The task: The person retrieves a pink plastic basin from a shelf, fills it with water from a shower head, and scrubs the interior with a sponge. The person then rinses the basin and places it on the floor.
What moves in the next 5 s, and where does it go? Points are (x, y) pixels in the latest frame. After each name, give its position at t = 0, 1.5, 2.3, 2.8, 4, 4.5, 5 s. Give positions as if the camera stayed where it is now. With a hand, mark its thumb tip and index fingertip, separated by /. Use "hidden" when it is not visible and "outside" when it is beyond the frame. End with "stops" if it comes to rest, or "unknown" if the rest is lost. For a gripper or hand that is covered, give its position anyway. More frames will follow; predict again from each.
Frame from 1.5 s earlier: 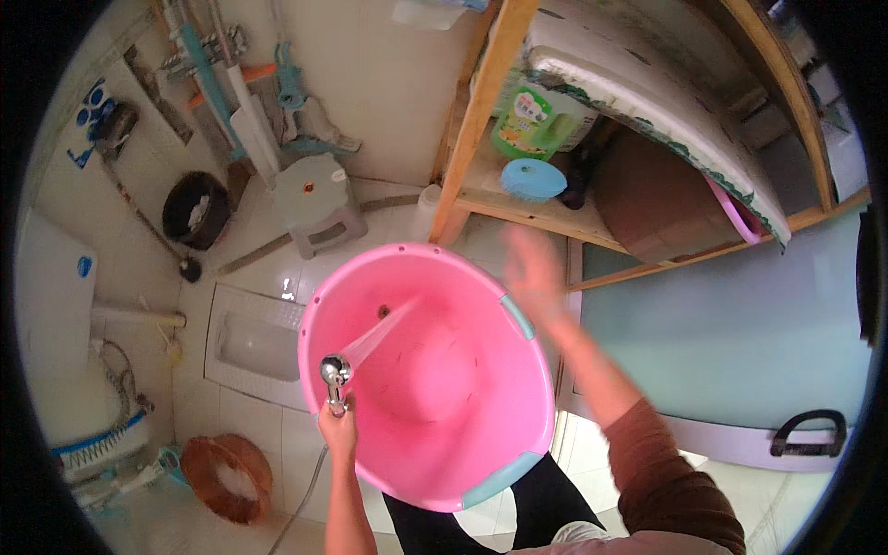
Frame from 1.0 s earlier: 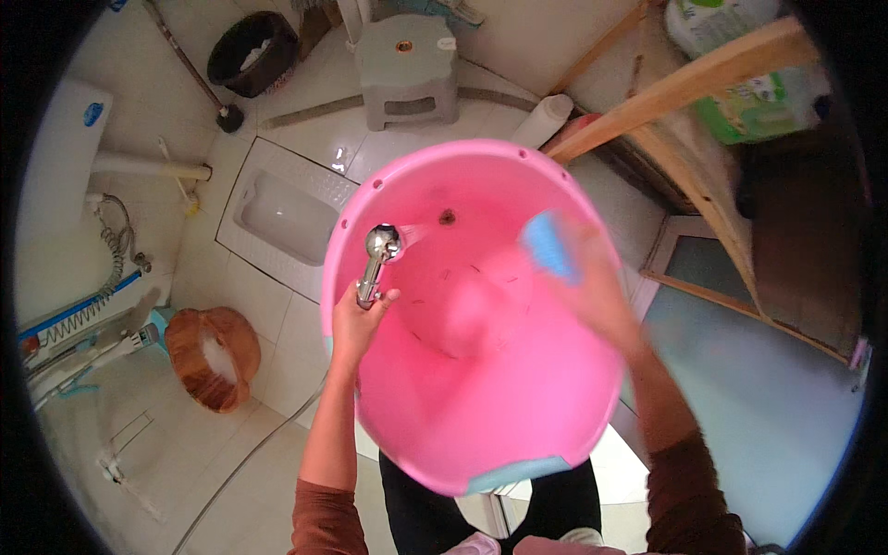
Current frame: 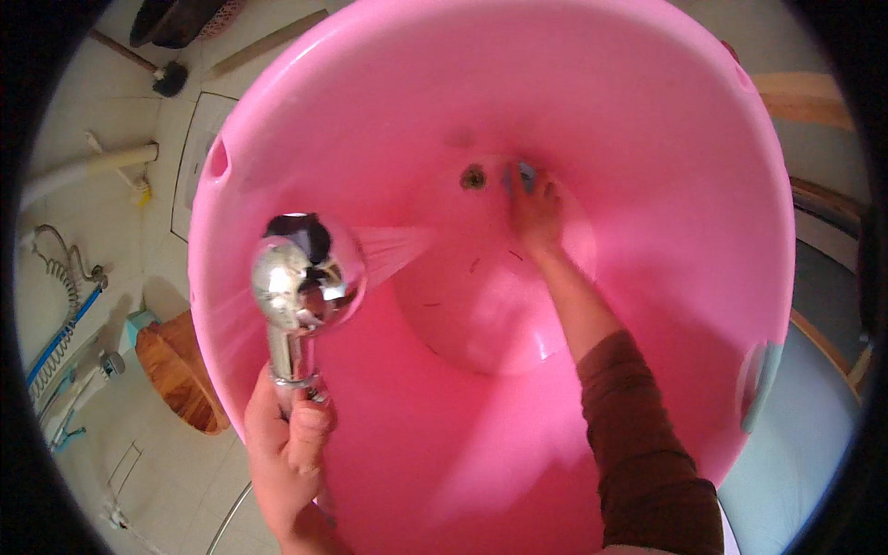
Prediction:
chrome shower head with hose: (304, 294) (277, 288) (361, 275) (381, 236) (408, 220) (399, 226) (392, 218)
blue scrubbing brush: (523, 178) (450, 187) (530, 282) (476, 219) (565, 321) (447, 321) (559, 215)
left hand: (307, 390)/(311, 381) (303, 382)/(311, 364) (364, 376)/(349, 357) (393, 326)/(372, 334) (408, 297)/(387, 311) (404, 293)/(386, 294) (394, 297)/(377, 306)
right hand: (491, 199)/(480, 169) (462, 226)/(448, 205) (537, 295)/(517, 284) (471, 234)/(474, 212) (572, 335)/(554, 326) (443, 351)/(434, 333) (574, 222)/(548, 211)

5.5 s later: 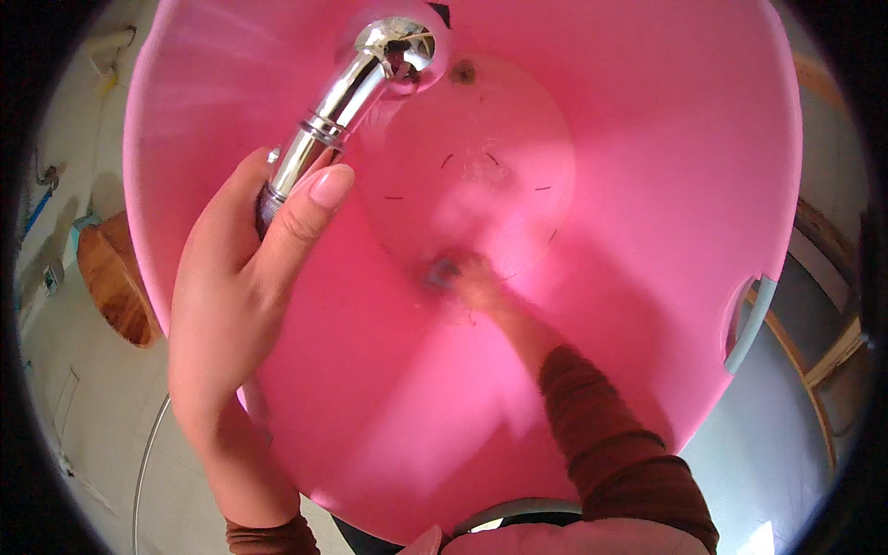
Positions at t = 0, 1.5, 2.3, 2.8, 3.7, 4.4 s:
chrome shower head with hose: (375, 76) (412, 130) (408, 116) (410, 97) (355, 105) (364, 124)
blue scrubbing brush: (444, 272) (515, 129) (550, 229) (539, 193) (475, 87) (501, 91)
left hand: (333, 170)/(315, 181) (377, 242)/(340, 257) (353, 251)/(321, 255) (356, 239)/(327, 226) (336, 243)/(311, 252) (348, 264)/(312, 267)
right hand: (454, 288)/(435, 269) (517, 151)/(508, 123) (545, 239)/(532, 237) (547, 201)/(542, 176) (455, 103)/(481, 81) (489, 98)/(519, 84)

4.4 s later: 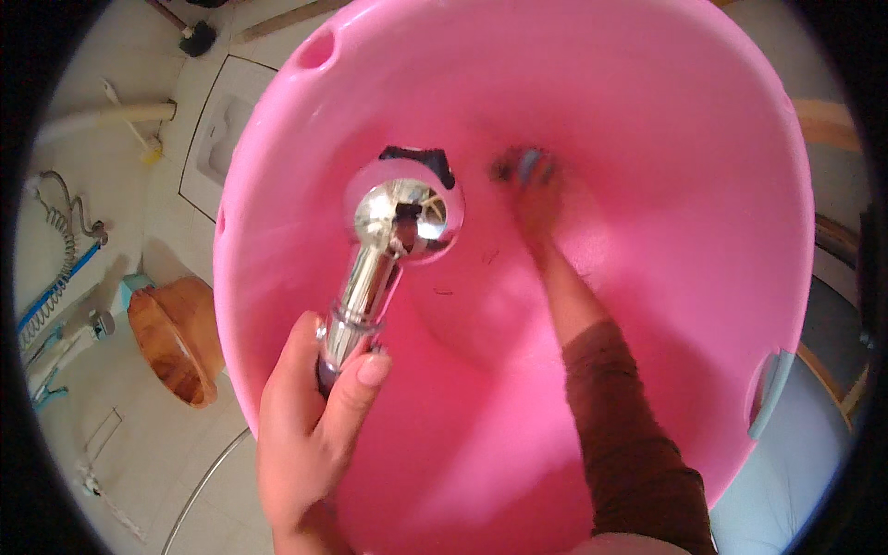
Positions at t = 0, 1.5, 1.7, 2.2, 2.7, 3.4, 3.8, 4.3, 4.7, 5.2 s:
chrome shower head with hose: (393, 236) (356, 239) (424, 250) (341, 278) (434, 465) (370, 512) (362, 468) (317, 436) (273, 491) (290, 518)
blue scrubbing brush: (530, 165) (570, 337) (568, 348) (563, 371) (616, 351) (610, 257) (518, 422) (629, 271) (598, 125) (642, 330)
left hand: (385, 354)/(357, 353) (345, 347)/(344, 351) (402, 346)/(384, 339) (345, 345)/(341, 348) (403, 523)/(391, 517) outside (360, 518)/(412, 542) (327, 490)/(388, 507) (290, 536)/(358, 537) outside/(359, 548)
right hand: (520, 173)/(545, 156) (555, 363)/(549, 342) (468, 368)/(476, 348) (561, 373)/(563, 348) (606, 384)/(606, 351) (621, 274)/(613, 249) (525, 442)/(527, 424) (622, 291)/(610, 270) (587, 179)/(575, 163) (640, 348)/(652, 308)

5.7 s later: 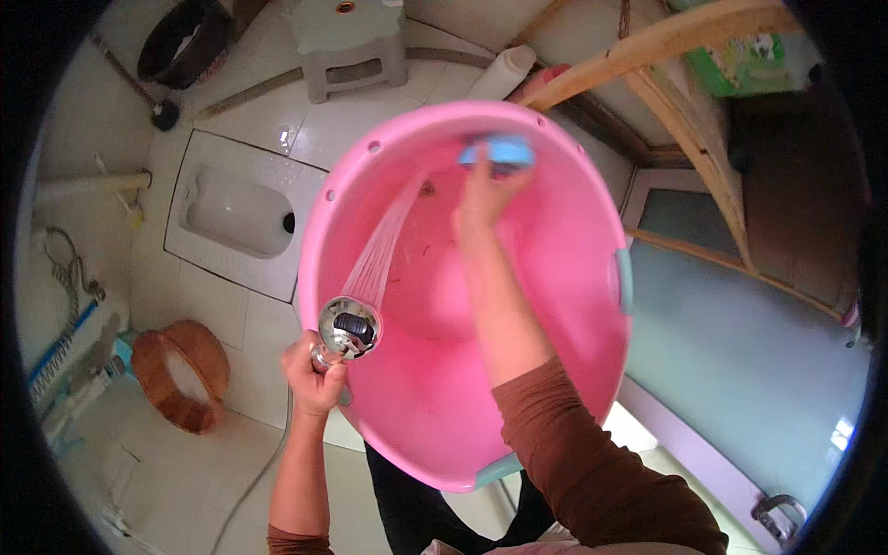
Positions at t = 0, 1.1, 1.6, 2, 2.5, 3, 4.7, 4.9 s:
chrome shower head with hose: (346, 332) (353, 358) (351, 352) (349, 349) (356, 405) (391, 387) (354, 251) (360, 250)
blue scrubbing brush: (498, 153) (338, 229) (355, 181) (377, 289) (402, 378) (477, 356) (431, 302) (472, 234)
left hand: (343, 358)/(323, 363) (358, 371)/(328, 358) (359, 368)/(327, 358) (353, 366)/(328, 362) (362, 420)/(342, 420) (378, 412)/(351, 418) (353, 294)/(350, 304) (355, 296)/(355, 305)
right hand: (479, 149)/(519, 152) (333, 232)/(355, 162) (349, 219)/(373, 167) (355, 348)/(344, 300) (390, 391)/(381, 354) (477, 368)/(480, 349) (436, 299)/(427, 287) (471, 241)/(469, 218)

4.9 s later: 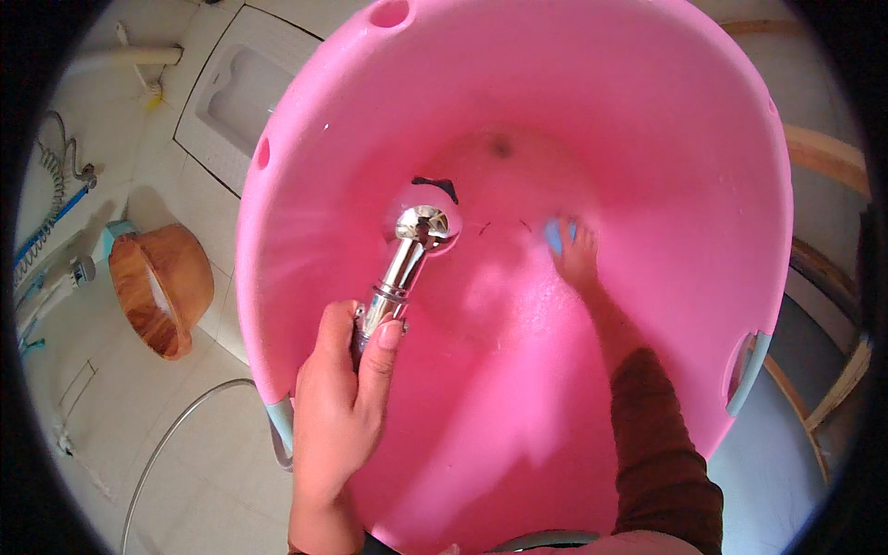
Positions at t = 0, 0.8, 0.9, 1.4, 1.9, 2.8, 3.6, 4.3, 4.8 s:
large pink plastic basin: (513, 257) (513, 257) (513, 257) (513, 257) (513, 257) (513, 257) (513, 257) (508, 279) (409, 250)
chrome shower head with hose: (418, 239) (414, 266) (363, 303) (312, 473) (511, 536) (648, 476) (579, 524) (348, 542) (120, 388)
blue scrubbing brush: (559, 234) (574, 300) (564, 301) hidden hidden hidden hidden hidden hidden
left hand: (384, 327)/(379, 334) (377, 361)/(392, 367) (341, 395)/(362, 398) (314, 527)/(326, 501) outside/(448, 545) unknown
right hand: (555, 242)/(563, 214) (566, 287)/(602, 257) (562, 305)/(596, 272) unknown

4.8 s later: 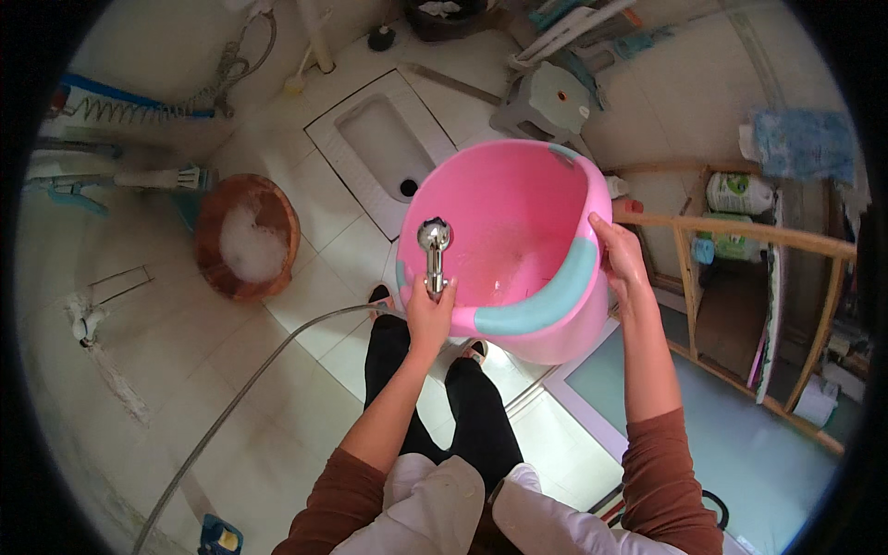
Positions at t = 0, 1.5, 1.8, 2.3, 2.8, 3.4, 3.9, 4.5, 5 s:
large pink plastic basin: (505, 251) (493, 218) (485, 227) (460, 186) (448, 176) (469, 197) (507, 234) (576, 316) (569, 336)
chrome shower head with hose: (434, 244) (412, 133) (400, 134) (327, 94) (302, 105) (348, 123) (440, 161) (580, 364) (587, 393)
left hand: (453, 282)/(439, 287) (428, 168)/(410, 178) (419, 166)/(401, 179) (343, 116)/(330, 128) (316, 122)/(307, 138) (362, 147)/(350, 158) (458, 208)/(437, 220) (574, 397)/(559, 394) (566, 420)/(560, 404)
right hand: (592, 214)/(586, 230) (599, 312)/(595, 319) (580, 307)/(570, 313) (581, 265)/(586, 277) (567, 237)/(569, 245) (564, 298)/(565, 303) (567, 332)/(566, 330) (616, 384)/(627, 380) (592, 405)/(598, 399)

